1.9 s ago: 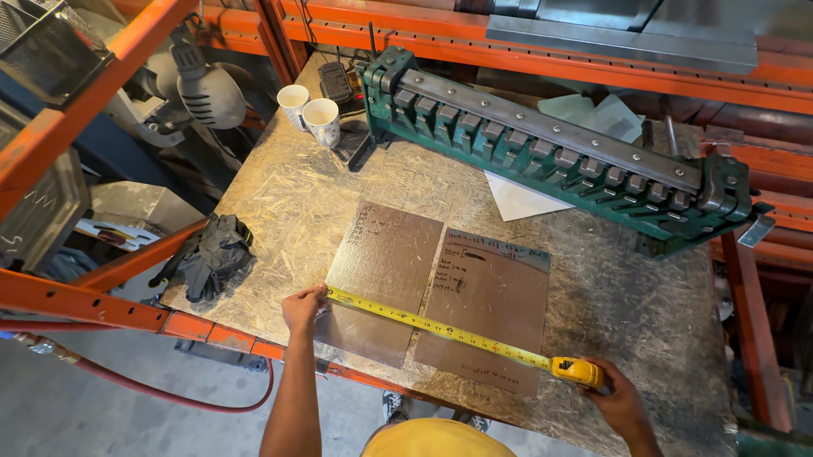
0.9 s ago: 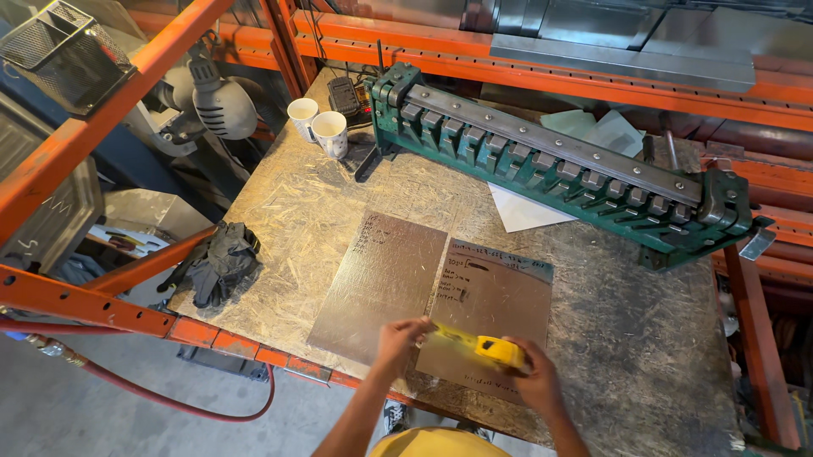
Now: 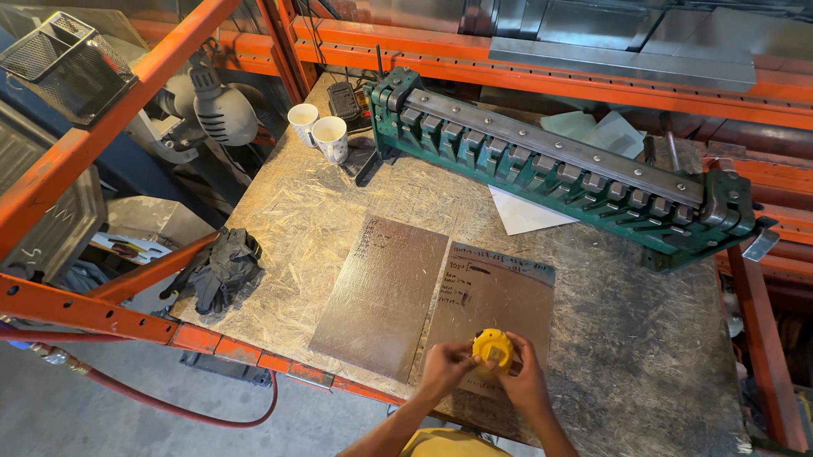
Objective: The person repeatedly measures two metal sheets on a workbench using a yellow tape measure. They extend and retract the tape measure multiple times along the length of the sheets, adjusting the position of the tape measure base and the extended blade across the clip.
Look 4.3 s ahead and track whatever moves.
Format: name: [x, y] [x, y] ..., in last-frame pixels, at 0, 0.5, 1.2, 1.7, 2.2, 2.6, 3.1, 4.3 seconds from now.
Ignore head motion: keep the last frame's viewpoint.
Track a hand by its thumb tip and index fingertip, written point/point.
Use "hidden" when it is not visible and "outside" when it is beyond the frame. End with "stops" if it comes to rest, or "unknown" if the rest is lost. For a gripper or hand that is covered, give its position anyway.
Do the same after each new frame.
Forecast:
left hand: [484, 362]/[479, 349] [490, 344]/[481, 358] [429, 361]/[420, 316] [429, 361]/[420, 317] [428, 361]/[420, 318] [427, 361]/[422, 321] [429, 359]/[441, 332] [477, 358]/[478, 347]
right hand: [487, 363]/[506, 335] [485, 366]/[509, 328] [530, 392]/[554, 355] [532, 389]/[554, 354] [532, 391]/[554, 352] [532, 391]/[553, 352] [492, 342]/[516, 318] [484, 360]/[498, 333]

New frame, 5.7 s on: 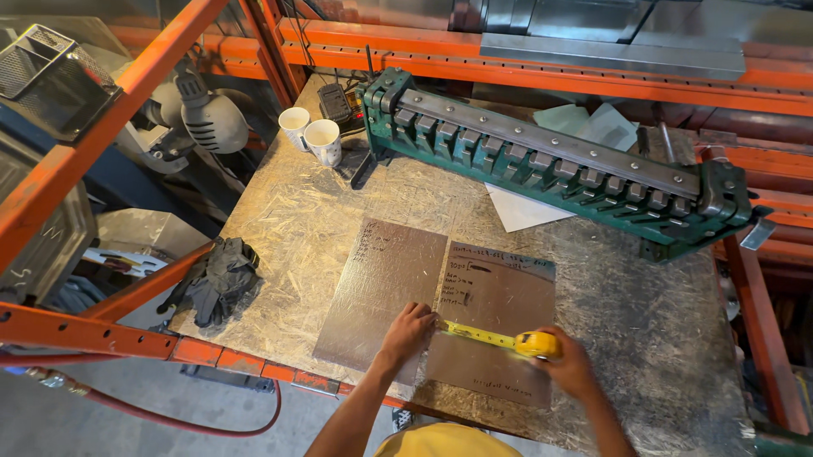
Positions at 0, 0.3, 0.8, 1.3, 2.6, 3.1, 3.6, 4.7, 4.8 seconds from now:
yellow tape measure: [537, 344] [590, 363] [598, 368] [538, 350] [453, 350] [559, 374] [596, 382] [517, 358] [505, 358]
left hand: [438, 326]/[440, 321] [435, 327]/[440, 318] [434, 327]/[438, 316] [457, 335]/[459, 325] [337, 339]/[338, 314] [319, 319]/[328, 304] [317, 321]/[328, 302] [425, 335]/[435, 333] [448, 352]/[457, 343]
right hand: [531, 363]/[534, 332] [579, 378]/[587, 350] [590, 385]/[598, 356] [532, 368]/[539, 340] [439, 373]/[443, 342] [553, 392]/[559, 362] [588, 398]/[596, 372] [510, 378]/[517, 348] [496, 377]/[505, 347]

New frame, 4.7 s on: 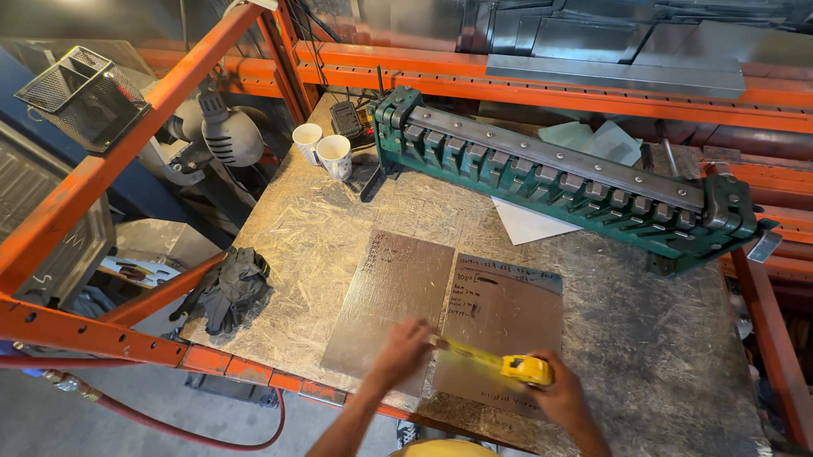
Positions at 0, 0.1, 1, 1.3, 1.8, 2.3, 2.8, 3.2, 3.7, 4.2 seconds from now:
yellow tape measure: [526, 369] [514, 369] [492, 359] [522, 363] [621, 388] [632, 399] [603, 389] [546, 378] [518, 376] [513, 376]
left hand: [433, 343]/[443, 341] [456, 361]/[465, 353] [461, 357]/[466, 345] [431, 342]/[437, 332] [443, 343]/[445, 335] [442, 345]/[445, 337] [442, 345]/[445, 337] [477, 361]/[480, 350] [487, 376]/[491, 364] [483, 377]/[487, 365]
right hand: [519, 389]/[526, 359] [505, 388]/[514, 358] [484, 378]/[494, 349] [514, 379]/[520, 353] [615, 408]/[620, 376] [628, 417]/[634, 388] [599, 410]/[602, 381] [539, 397]/[548, 370] [507, 394]/[517, 366] [503, 397]/[514, 365]

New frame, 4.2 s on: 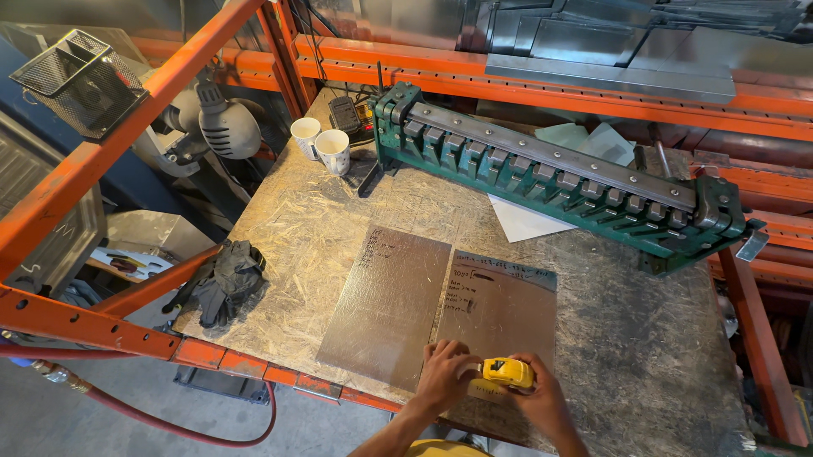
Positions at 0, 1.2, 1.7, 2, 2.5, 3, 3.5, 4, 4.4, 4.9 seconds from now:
yellow tape measure: [507, 372] [554, 388] [595, 403] [596, 403] [582, 389] [524, 374] [498, 370] [497, 373] [501, 367] [580, 386]
left hand: [478, 372]/[482, 360] [320, 332]/[331, 318] [323, 335]/[333, 313] [324, 333]/[333, 314] [342, 329]/[338, 308] [419, 343]/[430, 335] [468, 368]/[472, 354] [467, 378]/[471, 363] [440, 354]/[449, 353] [428, 350]/[434, 344]
right hand: [497, 392]/[508, 361] [550, 405]/[556, 373] [593, 419]/[599, 391] [591, 418]/[598, 389] [577, 407]/[587, 379] [517, 395]/[524, 364] [487, 385]/[502, 357] [489, 392]/[500, 362] [493, 388]/[503, 356] [575, 403]/[584, 374]

